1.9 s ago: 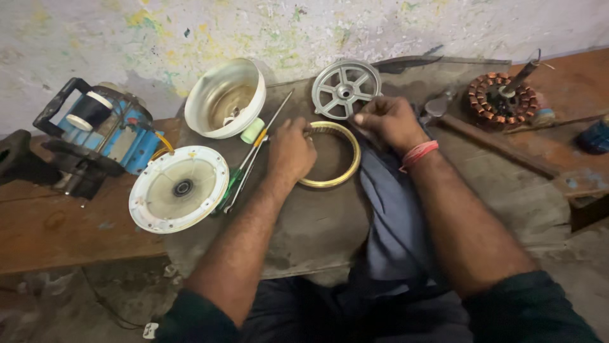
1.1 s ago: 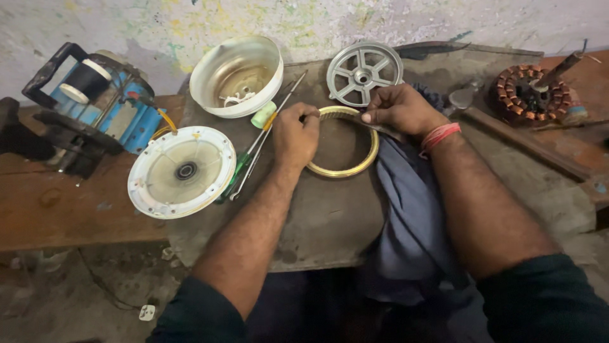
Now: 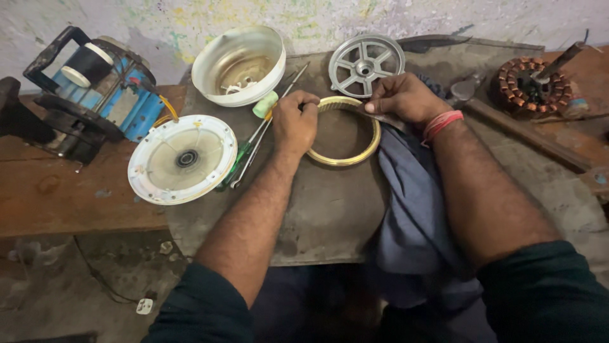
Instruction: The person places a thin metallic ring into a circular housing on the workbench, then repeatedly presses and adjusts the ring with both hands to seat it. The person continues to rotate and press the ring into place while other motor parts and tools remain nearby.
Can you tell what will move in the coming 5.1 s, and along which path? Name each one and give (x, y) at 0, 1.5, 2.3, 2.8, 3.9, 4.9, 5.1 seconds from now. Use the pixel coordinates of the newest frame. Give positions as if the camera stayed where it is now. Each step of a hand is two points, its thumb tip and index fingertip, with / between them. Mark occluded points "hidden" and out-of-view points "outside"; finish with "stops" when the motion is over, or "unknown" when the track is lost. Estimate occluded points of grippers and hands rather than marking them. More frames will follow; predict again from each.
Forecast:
left hand: (310, 101)/(315, 98) (316, 106)/(318, 104) (316, 107)/(317, 103) (314, 106)/(317, 103) (319, 109)/(321, 106) stops
right hand: (367, 106)/(374, 105) (370, 116)/(381, 116) (363, 103)/(376, 102) (362, 102)/(371, 104) (378, 127)/(393, 125) (375, 112)/(390, 113) (370, 101)/(380, 98)

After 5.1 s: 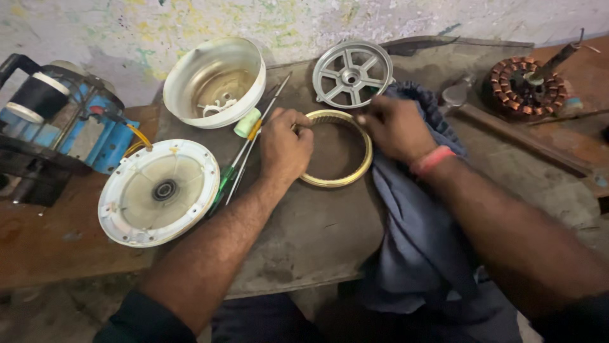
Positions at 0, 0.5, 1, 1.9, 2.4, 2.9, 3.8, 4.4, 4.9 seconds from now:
dark sandpaper strip: hidden hidden (365, 87) (337, 120) hidden hidden hidden hidden hidden
left hand: (303, 129)/(306, 124) (304, 127)/(306, 123) (313, 113)/(305, 96) (319, 121)/(316, 116) (339, 131)/(341, 124) (323, 123)/(324, 119) (332, 132)/(333, 125) (314, 123)/(313, 122) (313, 121)/(312, 120)
right hand: (357, 117)/(368, 113) (361, 127)/(371, 124) (367, 74)/(373, 87) (358, 133)/(366, 124) (365, 133)/(370, 126) (365, 137)/(376, 132) stops

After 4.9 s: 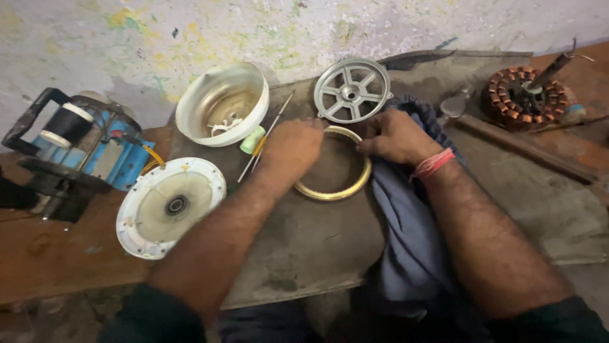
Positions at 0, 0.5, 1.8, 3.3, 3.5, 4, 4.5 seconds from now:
dark sandpaper strip: hidden hidden hidden (337, 127) (351, 122) (393, 104) (385, 111)
left hand: (318, 133)/(317, 133) (319, 137)/(317, 140) (356, 140)/(357, 141) (324, 134)/(342, 127) (313, 122)/(319, 111) (370, 142)/(350, 144) (362, 197)/(354, 185)
right hand: (365, 149)/(377, 145) (366, 148)/(375, 143) (372, 147)/(377, 143) (367, 147)/(379, 146) (363, 137)/(373, 135) (403, 85)/(399, 91) (387, 93)/(383, 105)

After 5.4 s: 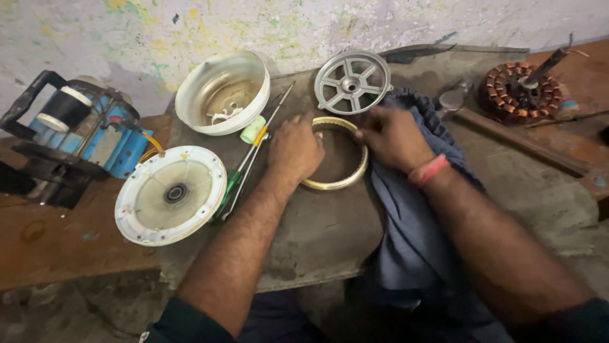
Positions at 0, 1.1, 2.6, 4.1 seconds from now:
right hand: (358, 135)/(367, 131) (359, 156)/(368, 151) (343, 116)/(354, 111) (346, 119)/(358, 114)

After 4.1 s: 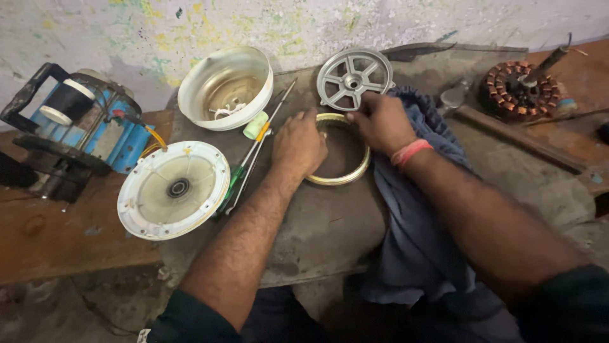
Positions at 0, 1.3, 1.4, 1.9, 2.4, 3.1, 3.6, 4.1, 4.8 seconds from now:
dark sandpaper strip: hidden hidden hidden hidden (358, 95) (333, 109) (319, 118) (315, 115) (312, 115)
left hand: (324, 135)/(313, 113) (325, 138)/(311, 114) (325, 137)/(311, 113) (325, 137)/(311, 110) (344, 106)/(336, 84) (313, 119)/(312, 119) (322, 122)/(319, 114) (320, 126)/(320, 116) (314, 123)/(313, 115)
right hand: (348, 114)/(361, 110) (362, 127)/(376, 126) (356, 120)/(369, 117) (362, 121)/(371, 116) (366, 96)/(371, 77) (358, 124)/(364, 120) (357, 125)/(362, 121) stops

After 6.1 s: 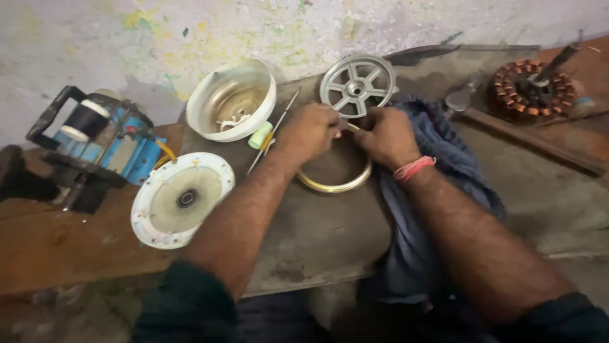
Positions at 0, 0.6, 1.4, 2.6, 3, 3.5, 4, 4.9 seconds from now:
dark sandpaper strip: (342, 124) (344, 124) (317, 123) (326, 121) (308, 136) (308, 127) (308, 130) (308, 134)
left hand: (337, 131)/(336, 125) (341, 132)/(340, 126) (319, 131)/(322, 123) (324, 130)/(317, 126) (305, 144)/(305, 138) (308, 133)/(300, 132) (306, 126)/(303, 129) (305, 140)/(301, 136)

